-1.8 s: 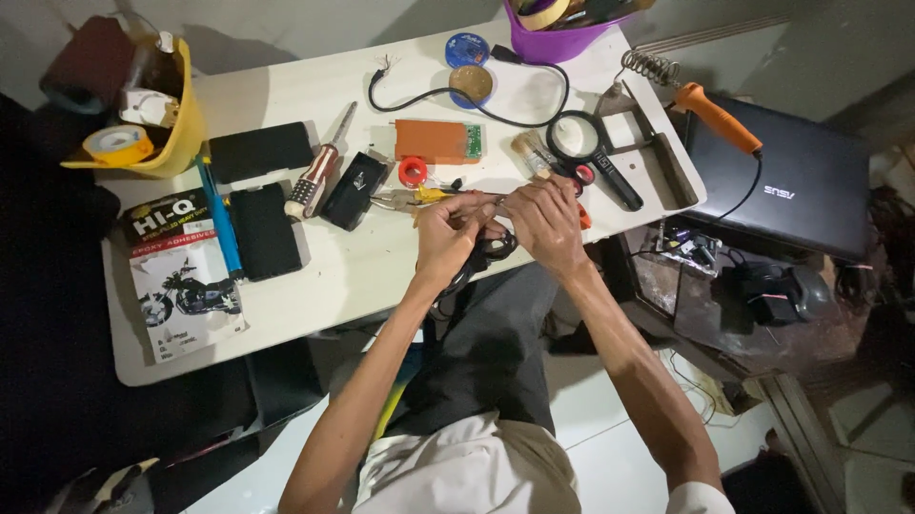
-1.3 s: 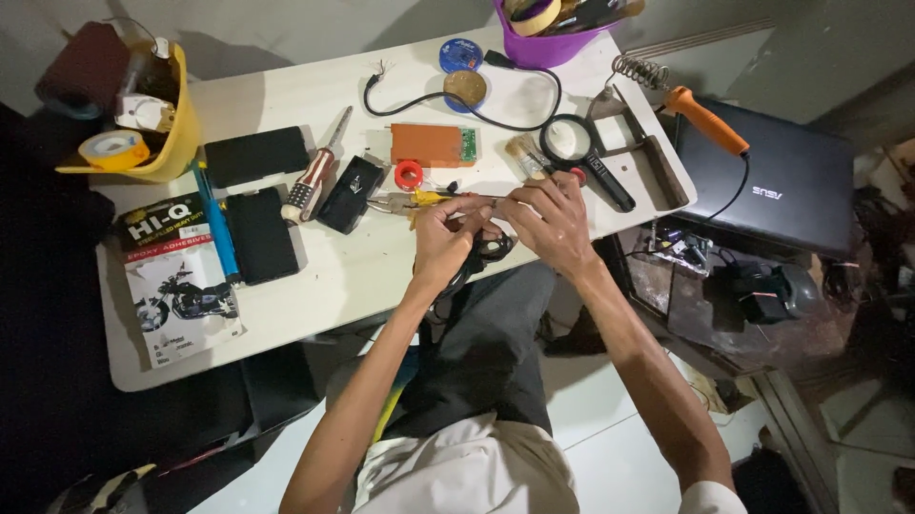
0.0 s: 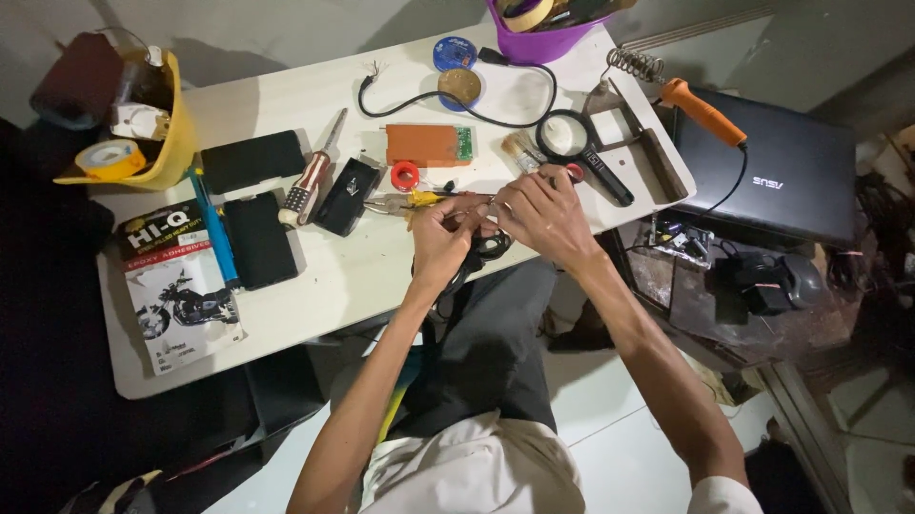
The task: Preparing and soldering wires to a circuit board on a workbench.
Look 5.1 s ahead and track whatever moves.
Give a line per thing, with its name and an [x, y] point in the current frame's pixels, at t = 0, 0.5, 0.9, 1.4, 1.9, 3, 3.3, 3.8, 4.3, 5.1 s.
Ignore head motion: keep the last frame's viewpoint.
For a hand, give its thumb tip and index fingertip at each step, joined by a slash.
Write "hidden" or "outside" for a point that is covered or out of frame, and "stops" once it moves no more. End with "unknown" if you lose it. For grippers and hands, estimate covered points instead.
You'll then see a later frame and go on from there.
coiled black cable with stripped wire ends: [479, 250] [478, 251] [480, 252] [482, 250] [484, 245] [489, 249] [489, 248] [469, 259] [461, 268] [468, 264]
left hand: [491, 208]/[494, 203] [488, 207]/[492, 201] [496, 209]/[496, 205] [489, 209]/[494, 203] [486, 206]/[485, 196] [488, 212]/[487, 207] [487, 216]/[490, 203] [475, 214]/[485, 214] [466, 216]/[471, 223] [466, 222]/[465, 213]
right hand: [495, 200]/[502, 198] [493, 204]/[503, 200] [492, 205]/[503, 204] [493, 204]/[501, 202] [493, 202]/[491, 191] [486, 203]/[494, 214] [493, 201]/[493, 211] [470, 208]/[478, 205] [455, 209]/[472, 216] [475, 211]/[477, 206]

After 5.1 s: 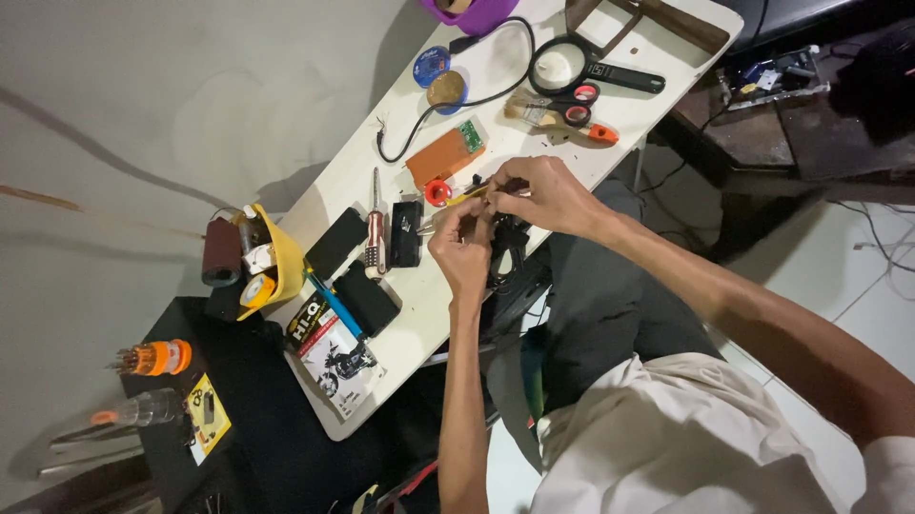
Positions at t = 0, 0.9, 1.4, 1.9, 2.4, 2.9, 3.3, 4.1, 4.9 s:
left hand: [488, 208]/[482, 202] [487, 202]/[486, 197] [492, 203]/[486, 198] [494, 201]/[500, 198] [491, 202]/[494, 195] [492, 202]/[489, 196] [489, 204]/[485, 197] [487, 202]/[493, 204] [489, 201]/[488, 197]

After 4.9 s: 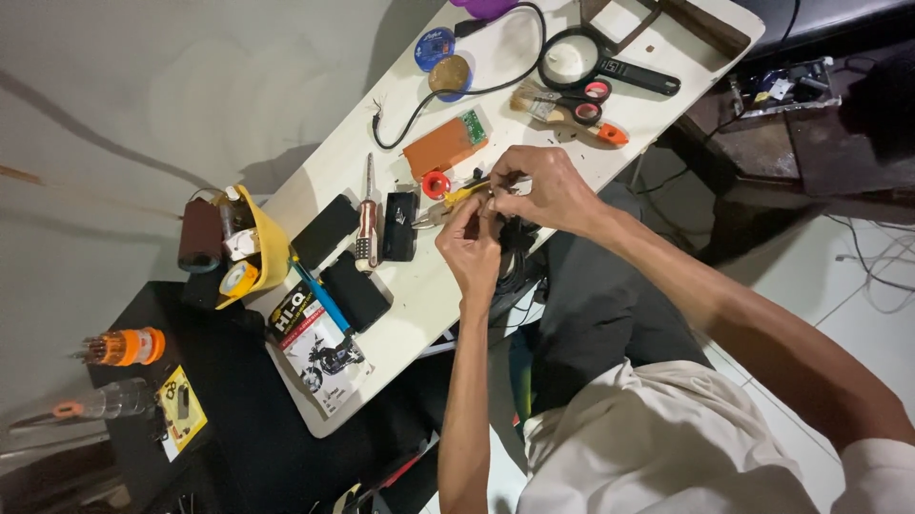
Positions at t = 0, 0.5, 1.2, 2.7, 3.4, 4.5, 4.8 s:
coiled black cable with stripped wire ends: [513, 241] [511, 241] [515, 238] [519, 236] [520, 229] [525, 217] [519, 227]
left hand: [492, 198]/[491, 194] [493, 198]/[498, 194] [495, 195]/[490, 192] [496, 196]/[502, 195] [508, 192]/[499, 189] [511, 187]/[508, 185] [504, 192]/[504, 190]
right hand: [488, 196]/[496, 185] [496, 193]/[494, 189] [495, 186]/[495, 179] [500, 188]/[497, 185] [505, 182]/[507, 174] stops

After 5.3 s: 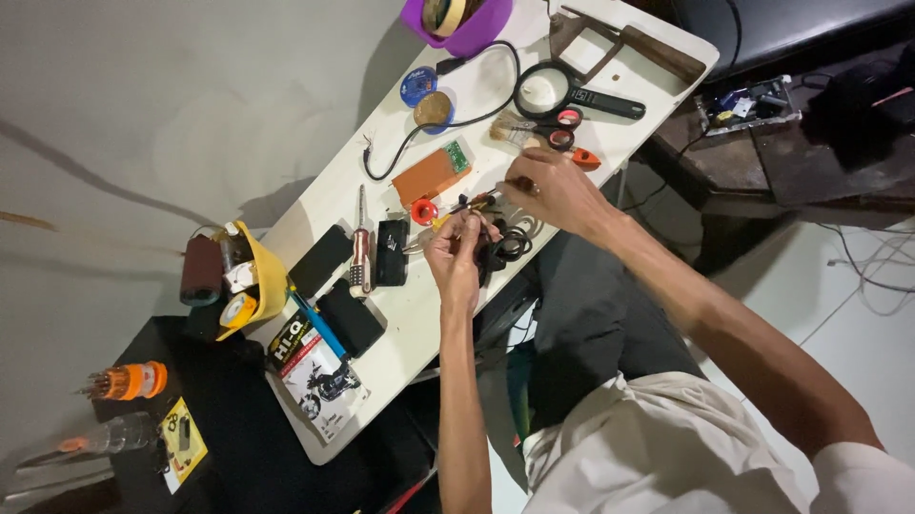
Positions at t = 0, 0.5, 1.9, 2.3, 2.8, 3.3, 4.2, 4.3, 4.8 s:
left hand: [475, 216]/[478, 219] [482, 215]/[485, 219] [496, 221]/[492, 215] [500, 226]/[490, 218] [484, 222]/[485, 218] [486, 222]/[483, 216] stops
right hand: [509, 189]/[510, 182] [488, 205]/[486, 203] [500, 215]/[496, 205] [485, 222]/[483, 215] [481, 224]/[479, 214] [484, 219]/[481, 209] [486, 218]/[486, 214] [485, 221]/[485, 216] [491, 212]/[485, 215]

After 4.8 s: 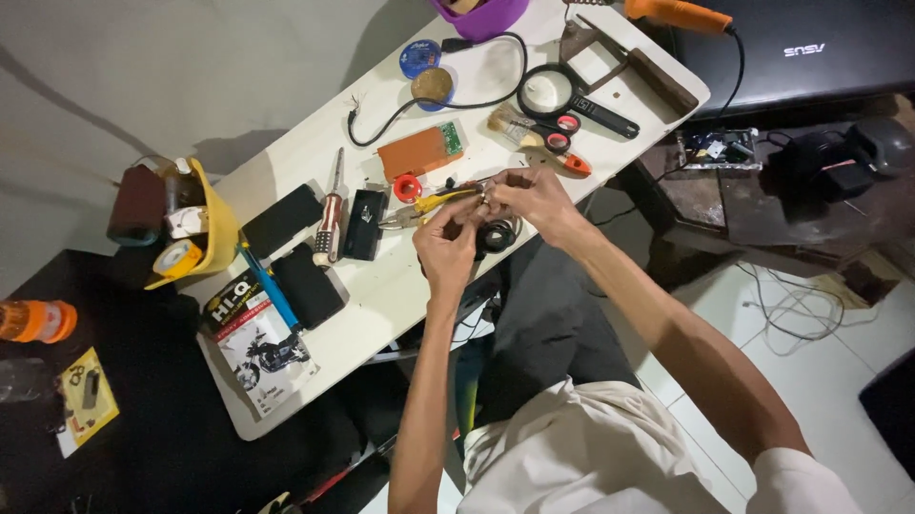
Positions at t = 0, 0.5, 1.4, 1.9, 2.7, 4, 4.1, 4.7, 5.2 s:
coiled black cable with stripped wire ends: [490, 237] [488, 235] [461, 243] [447, 250] [470, 239] stops
left hand: [484, 207]/[483, 197] [483, 206]/[478, 199] [458, 193]/[446, 188] [437, 195]/[425, 193] [468, 206]/[467, 197] [468, 207]/[472, 204] [468, 208]/[472, 206] [461, 206]/[461, 200] [465, 208]/[462, 206]
right hand: [484, 197]/[477, 199] [489, 196]/[482, 189] [451, 248]/[459, 229] [445, 259]/[451, 243] [479, 210]/[480, 200] [476, 199]/[485, 201] [475, 200]/[485, 201] [472, 205]/[478, 202] [469, 202]/[474, 201]

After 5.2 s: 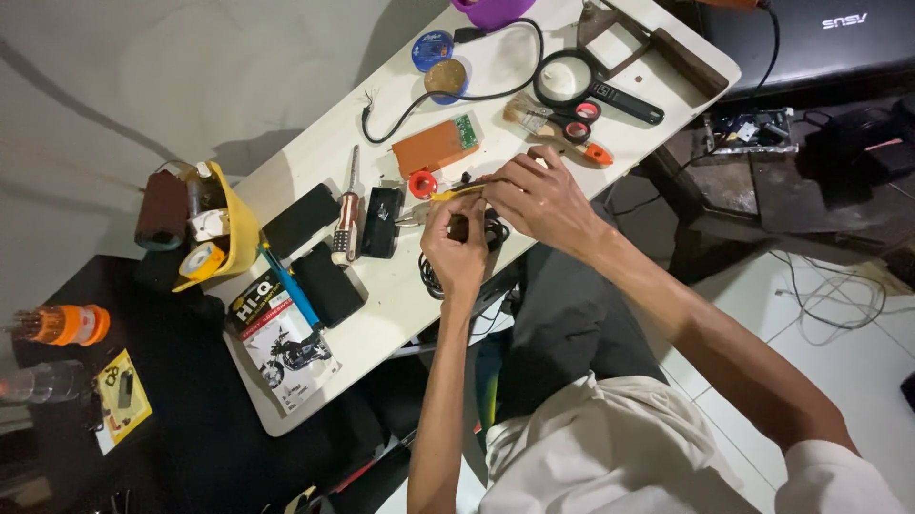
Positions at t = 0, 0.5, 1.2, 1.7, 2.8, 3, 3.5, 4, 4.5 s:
grey metal cutter blade: hidden hidden hidden [513, 186] [545, 205] [551, 209] [499, 187] [492, 194] [497, 186]
right hand: [485, 195]/[490, 194] [484, 193]/[493, 194] [482, 202]/[488, 197] [505, 224]/[516, 205] [562, 225]/[556, 225] [536, 213]/[538, 206] [509, 192]/[504, 168] [499, 199]/[500, 186] [506, 193]/[507, 178]

